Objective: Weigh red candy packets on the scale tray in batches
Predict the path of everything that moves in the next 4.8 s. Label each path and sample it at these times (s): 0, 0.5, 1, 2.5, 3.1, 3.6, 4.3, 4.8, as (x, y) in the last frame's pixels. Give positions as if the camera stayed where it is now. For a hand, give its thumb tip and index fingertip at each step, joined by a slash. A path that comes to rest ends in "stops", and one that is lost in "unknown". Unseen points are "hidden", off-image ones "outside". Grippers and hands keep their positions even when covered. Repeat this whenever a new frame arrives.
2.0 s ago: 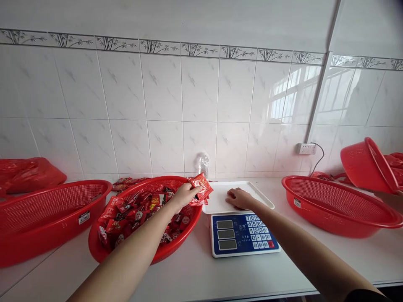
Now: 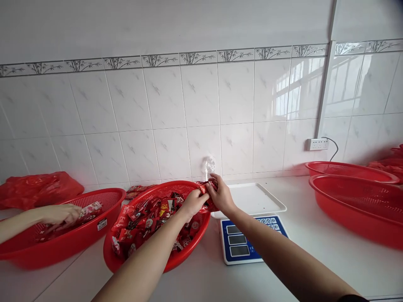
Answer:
bunch of red candy packets: hidden hidden hidden hidden hidden hidden (199, 203) (220, 191)
left hand: (212, 194)/(214, 193) (205, 182)/(215, 185) (206, 182)/(212, 177) (205, 204)/(203, 204) (199, 235)/(201, 227) unknown
right hand: (208, 184)/(210, 174) (199, 211)/(203, 178) (212, 198)/(215, 174) (286, 182)/(293, 170) (245, 214)/(239, 204) (252, 207)/(246, 197) (254, 209)/(248, 202) (254, 208)/(248, 203)

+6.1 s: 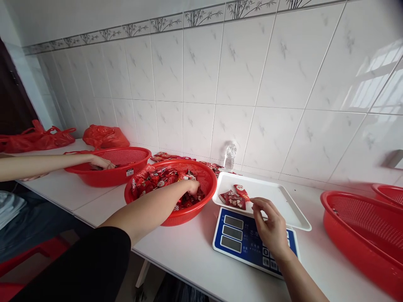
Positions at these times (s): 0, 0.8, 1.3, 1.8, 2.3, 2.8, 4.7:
bunch of red candy packets: (234, 198) (234, 198) (239, 197) (244, 194) (238, 181) (243, 199) hidden

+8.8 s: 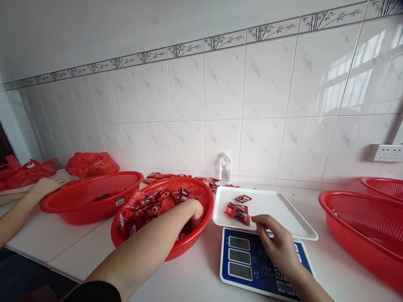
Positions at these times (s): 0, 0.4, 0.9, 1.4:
left hand: (207, 226)/(202, 221) (201, 201)/(204, 197) (219, 186)/(225, 186) (226, 205)/(232, 203)

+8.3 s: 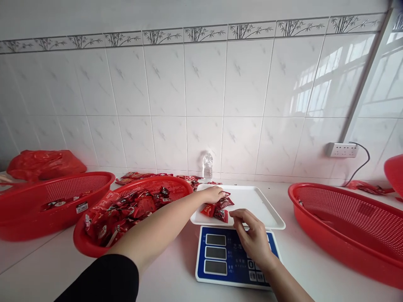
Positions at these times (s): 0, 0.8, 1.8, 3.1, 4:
bunch of red candy packets: (217, 208) (217, 208) (210, 204) (212, 200) (223, 188)
left hand: (226, 192)/(224, 195) (223, 246)/(224, 251) (214, 244)/(217, 249) (218, 248)/(221, 253) (217, 246)/(221, 249)
right hand: (237, 218)/(229, 217) (238, 215)/(232, 213) (204, 211)/(207, 197) (206, 208)/(207, 194) (224, 176)/(224, 178)

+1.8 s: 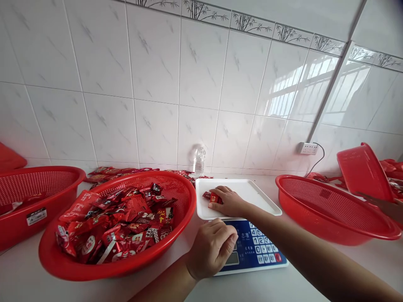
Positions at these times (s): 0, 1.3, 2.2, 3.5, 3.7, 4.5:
bunch of red candy packets: (214, 198) (216, 194) (228, 181) (241, 173) (243, 175) (244, 189)
left hand: (234, 237)/(236, 241) (237, 240)/(238, 245) (235, 238)/(239, 241) (231, 172)/(220, 162) (237, 174)/(228, 163) (240, 182)/(244, 185)
right hand: (209, 206)/(208, 192) (210, 202)/(208, 188) (229, 169)/(226, 172) (247, 163)/(241, 168) (246, 164)/(238, 168) (240, 181)/(237, 174)

